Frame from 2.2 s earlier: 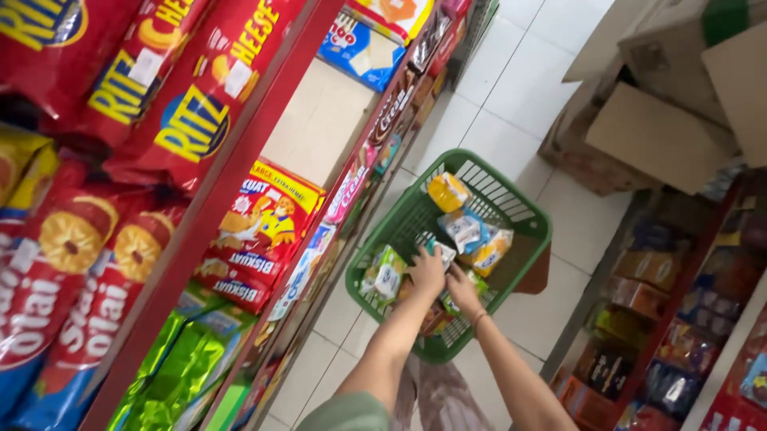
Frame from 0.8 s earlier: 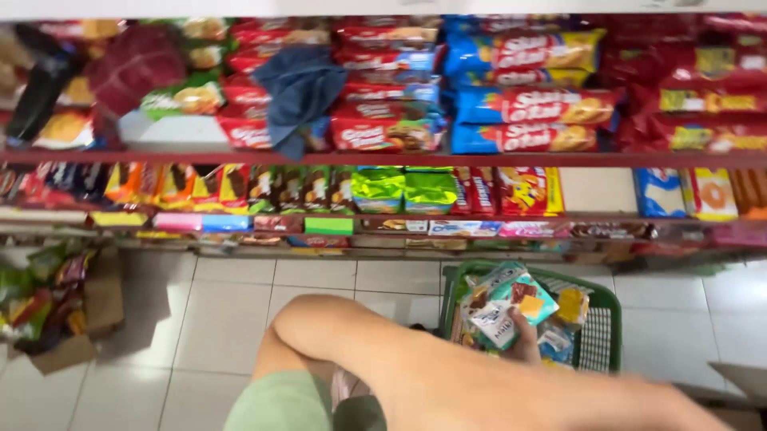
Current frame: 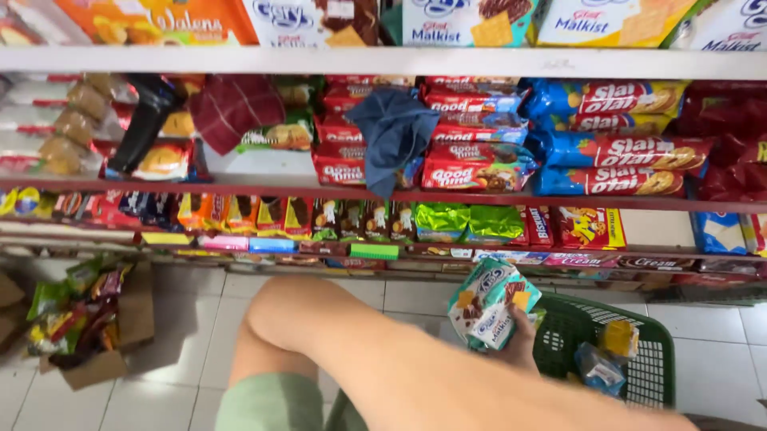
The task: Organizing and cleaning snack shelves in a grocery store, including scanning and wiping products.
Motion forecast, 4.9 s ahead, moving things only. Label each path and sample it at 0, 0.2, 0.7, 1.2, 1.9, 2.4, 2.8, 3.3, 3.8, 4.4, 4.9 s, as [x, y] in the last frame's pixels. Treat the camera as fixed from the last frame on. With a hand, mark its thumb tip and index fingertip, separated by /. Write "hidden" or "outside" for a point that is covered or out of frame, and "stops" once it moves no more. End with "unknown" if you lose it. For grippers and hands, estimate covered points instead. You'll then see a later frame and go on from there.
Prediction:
teal Gery Malkist cracker packs: [491, 304] [479, 302] [471, 328] [575, 416] outside outside outside outside outside outside outside
blue cloth: [391, 134] [391, 134] [358, 129] [543, 394] outside outside outside outside [644, 351] outside [642, 411]
left hand: [505, 284]/[522, 219] [432, 196]/[442, 144] [347, 117]/[349, 126] [544, 426]/[602, 378] outside outside [635, 429]/outside outside [667, 383]/[714, 380] outside outside
right hand: [508, 305]/[498, 286] [506, 304]/[489, 280] [501, 334]/[487, 309] [573, 424]/[591, 369] outside outside outside outside outside outside outside

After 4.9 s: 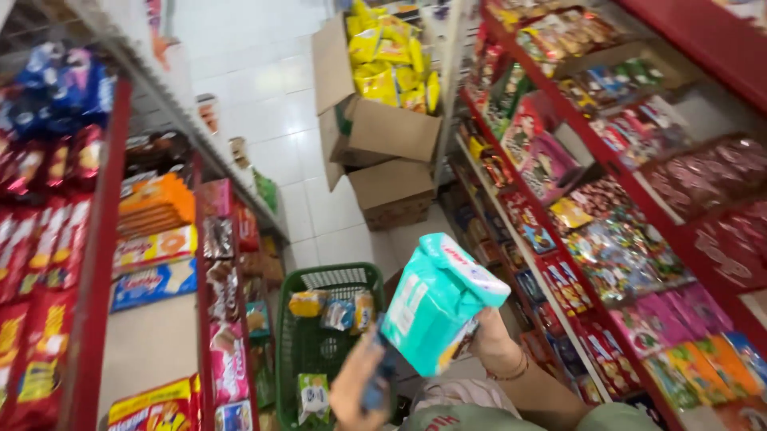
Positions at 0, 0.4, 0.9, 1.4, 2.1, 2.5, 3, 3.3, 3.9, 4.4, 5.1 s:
teal Gery Malkist cracker packs: [440, 303] [413, 353] [413, 318] [425, 320] [415, 318] [423, 312] [402, 295] [413, 278] [391, 332] [327, 363] outside
blue cloth: [378, 371] [361, 333] [371, 340] [347, 331] [374, 326] [386, 338] [368, 344] [353, 339] [330, 350] [329, 416] outside
left hand: [385, 377]/[377, 348] [398, 350]/[370, 300] [389, 367]/[376, 317] [341, 357]/[325, 308] [398, 345]/[377, 302] [403, 369]/[400, 329] [382, 375]/[381, 350] [339, 327]/[355, 305] [337, 339]/[356, 323] outside/[337, 403] outside
right hand: [483, 312]/[448, 276] [412, 312]/[397, 292] [431, 324]/[415, 253] [466, 312]/[431, 259] [412, 347]/[397, 276] [441, 313]/[409, 270] [438, 281]/[406, 253] [453, 292]/[423, 253] [383, 318]/[416, 284] [354, 376]/[325, 346] outside

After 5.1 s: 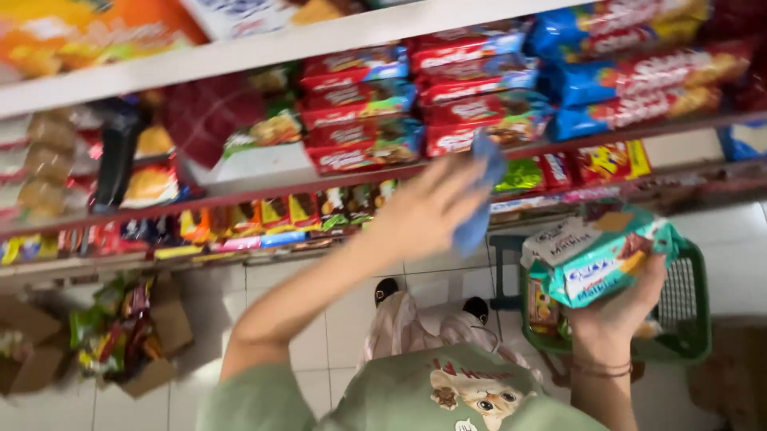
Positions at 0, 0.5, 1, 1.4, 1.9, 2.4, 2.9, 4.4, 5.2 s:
teal Gery Malkist cracker packs: [597, 255] [503, 260] [376, 243] [366, 252] [336, 262] [438, 266] [528, 300] [709, 348] [755, 274]
blue cloth: [479, 192] [421, 94] stops
dark red checked cloth: [210, 116] [210, 116] [243, 177] [252, 241] [265, 234] [339, 290] [425, 309] [707, 317] [624, 312]
left hand: [457, 216]/[486, 184] [382, 120]/[365, 50] [225, 219]/[227, 163] [268, 309]/[257, 242] [284, 306]/[277, 230] [363, 350]/[336, 270] [431, 278]/[472, 253] [705, 375]/[726, 279] [609, 338]/[627, 285]
right hand: [661, 255]/[629, 219] [536, 243]/[513, 219] [405, 225]/[389, 203] [336, 250]/[351, 214] [308, 272]/[344, 200] [451, 230]/[476, 181] [497, 328]/[573, 249] [714, 374]/[691, 291] outside

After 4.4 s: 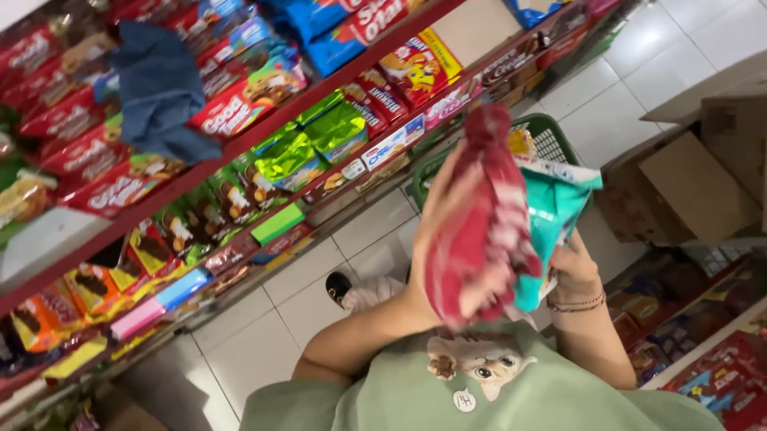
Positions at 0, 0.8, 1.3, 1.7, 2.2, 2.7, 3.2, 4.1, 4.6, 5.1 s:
teal Gery Malkist cracker packs: [549, 227] [547, 147] [382, 199] [265, 229] [219, 267] [226, 269] [293, 241] [455, 124] [345, 113] [272, 123]
dark red checked cloth: [482, 227] [449, 244] [115, 150] [67, 184] stops
black handheld barcode scanner: outside outside outside outside outside outside [71, 205] [239, 62] stops
left hand: [515, 275]/[487, 183] [462, 268]/[444, 217] [168, 179]/[87, 113] outside outside outside/[40, 417] [116, 267]/[51, 202] [333, 159]/[327, 118] [328, 153]/[261, 90] [221, 209]/[139, 81]
right hand: [554, 252]/[524, 181] [585, 172]/[552, 110] [410, 205]/[390, 159] [282, 234]/[268, 197] [226, 270]/[223, 226] [222, 277]/[226, 223] [304, 236]/[297, 201] [448, 112]/[418, 94] [437, 101]/[369, 53] [336, 141]/[306, 37]

